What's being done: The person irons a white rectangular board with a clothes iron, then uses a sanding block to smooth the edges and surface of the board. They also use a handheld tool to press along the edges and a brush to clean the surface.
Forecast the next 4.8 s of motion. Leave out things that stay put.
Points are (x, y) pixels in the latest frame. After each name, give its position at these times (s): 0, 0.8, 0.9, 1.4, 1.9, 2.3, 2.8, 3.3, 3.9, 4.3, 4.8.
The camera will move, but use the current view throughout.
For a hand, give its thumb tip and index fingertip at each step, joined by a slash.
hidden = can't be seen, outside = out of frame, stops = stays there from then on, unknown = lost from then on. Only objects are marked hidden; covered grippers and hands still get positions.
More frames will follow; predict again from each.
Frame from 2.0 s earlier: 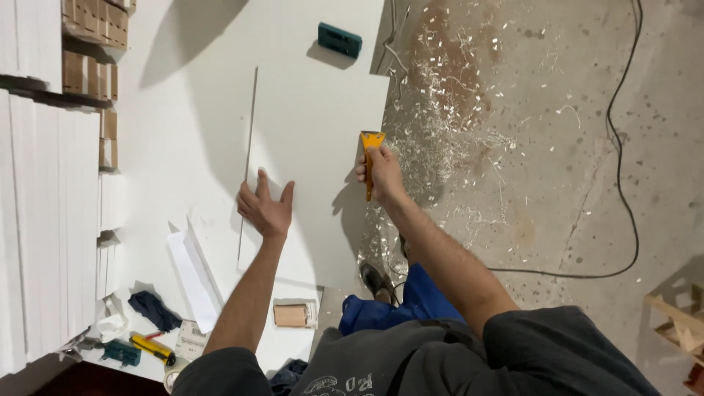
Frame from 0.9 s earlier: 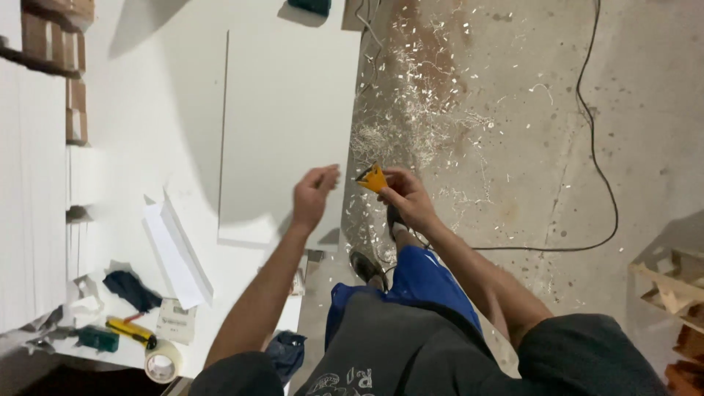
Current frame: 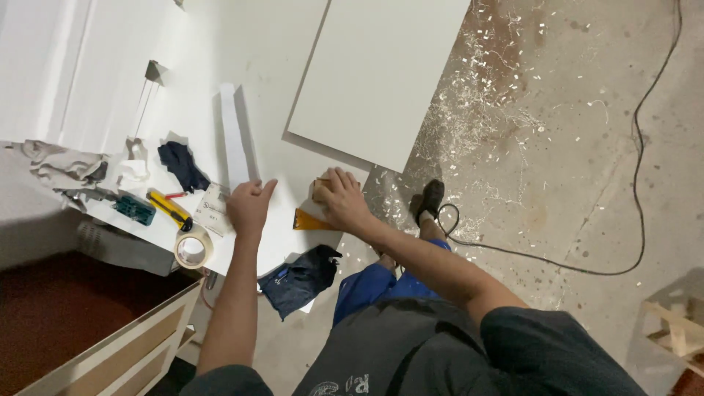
tan sanding block: (321, 190) (423, 160) (418, 159) (416, 152) (420, 142) (418, 141) (453, 52) (460, 28) (423, 120) (449, 62) outside
white rectangular board: (380, 66) (374, 62) (373, 62) (370, 71) (371, 68) (370, 71) (373, 67) (377, 57) stops
left hand: (275, 182)/(264, 189) (399, 86)/(385, 55) (399, 86)/(385, 54) (399, 86)/(386, 54) (399, 84)/(386, 53) (399, 84)/(386, 54) (401, 89)/(392, 58) (403, 88)/(396, 56) (402, 84)/(395, 53) (403, 88)/(397, 52) (404, 93)/(398, 56)
right hand: (321, 208)/(319, 193) (417, 174)/(424, 160) (409, 177)/(421, 161) (420, 152)/(418, 148) (422, 148)/(420, 138) (416, 147)/(415, 131) (444, 74)/(450, 59) (453, 42)/(459, 26) (425, 131)/(420, 120) (456, 57)/(460, 39) outside

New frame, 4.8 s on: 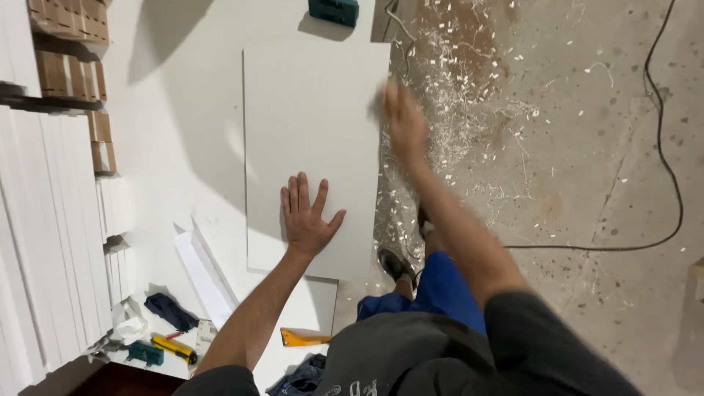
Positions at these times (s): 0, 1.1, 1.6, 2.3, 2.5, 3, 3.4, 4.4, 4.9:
tan sanding block: (388, 95) (363, 164) (360, 179) (360, 181) (353, 291) (380, 292) (379, 227) (371, 228) (328, 330)
white rectangular board: (315, 160) (315, 161) (313, 167) (312, 182) (311, 192) (313, 194) (314, 178) (310, 190) (312, 195)
left hand: (345, 212)/(326, 183) (340, 209)/(326, 184) (331, 209)/(325, 186) (325, 208)/(322, 188) stops
right hand: (383, 102)/(386, 83) (367, 155)/(376, 132) (346, 201)/(351, 194) (354, 216)/(349, 203) (354, 293)/(345, 289) (375, 308)/(376, 292) (372, 237)/(376, 220) (365, 226)/(365, 244) (328, 339)/(321, 336)

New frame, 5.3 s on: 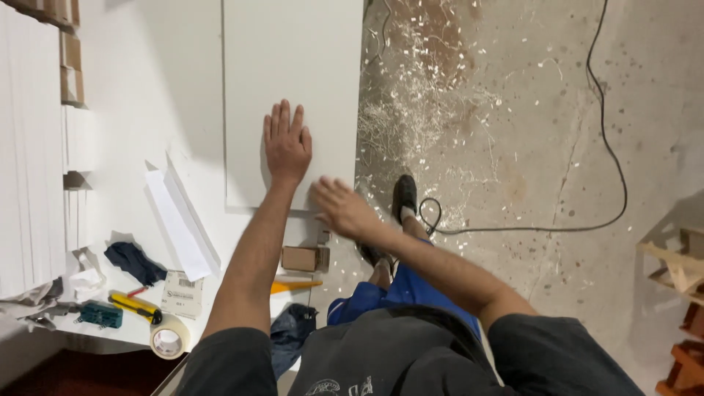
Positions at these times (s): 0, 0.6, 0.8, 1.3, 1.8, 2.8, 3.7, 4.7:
white rectangular board: (292, 97) (301, 113) (298, 107) (292, 107) (292, 97) (292, 111) (290, 106) (289, 101)
left hand: (306, 127)/(301, 106) (307, 124)/(302, 103) (307, 123)/(301, 103) (306, 130)/(301, 109) (307, 128)/(302, 109) (306, 122)/(302, 99) (342, 96)/(300, 78) (338, 192)/(338, 189)
right hand: (315, 216)/(309, 192) outside outside (340, 167)/(345, 173) (347, 204)/(351, 208) (353, 50)/(359, 58) (328, 26)/outside outside

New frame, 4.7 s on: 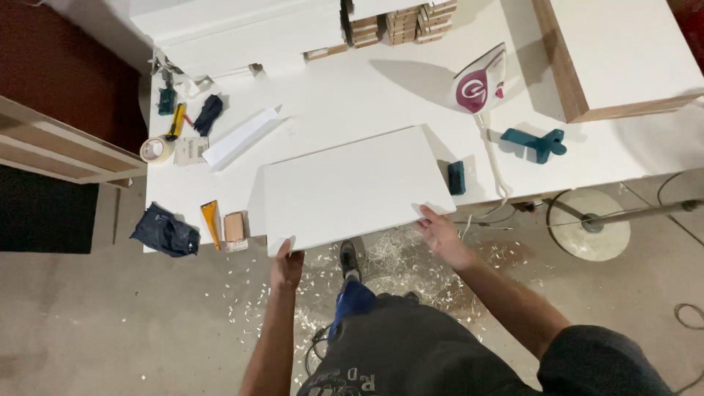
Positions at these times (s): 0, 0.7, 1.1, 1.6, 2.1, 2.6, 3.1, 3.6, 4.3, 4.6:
white rectangular board: (354, 187) (245, 16) outside outside stops
white board with raw chipboard edge: (625, 46) (625, 46) (625, 46) (625, 46) (625, 46) (625, 46) (625, 46) (625, 46) (625, 46) outside
left hand: (284, 242)/(289, 241) (136, 71)/(140, 74) (145, 29)/(157, 41) (228, 63)/(231, 65) (220, 183)/(239, 196) (316, 209)/(349, 218) (414, 288)/(435, 297) (604, 289)/(643, 298) (577, 169)/(573, 167) (568, 138)/(560, 143)
right hand: (419, 208)/(422, 209) (311, 17)/(315, 19) outside outside/(305, 8) (352, 165)/(353, 172) (372, 211)/(374, 218) (436, 232)/(439, 242) (481, 239)/(478, 248) (641, 88)/(620, 114) (631, 91)/(621, 109)

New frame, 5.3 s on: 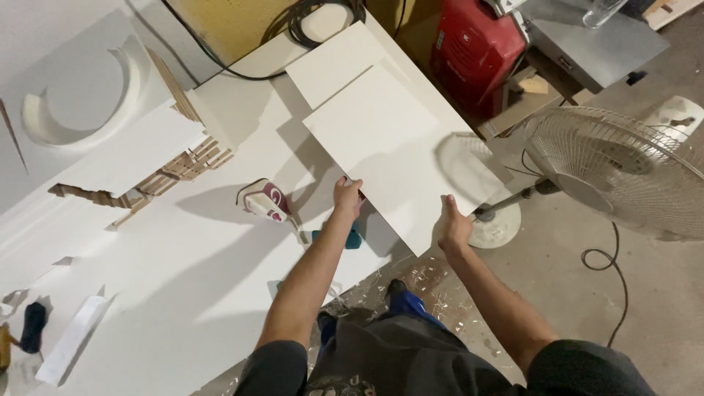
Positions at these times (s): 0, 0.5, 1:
white board with raw chipboard edge: (398, 157) (309, 156) (176, 300)
left hand: (362, 174)/(345, 175) (165, 241)/(171, 226) outside
right hand: (449, 188)/(463, 217) (428, 178)/(430, 188) (268, 256)/(284, 238)

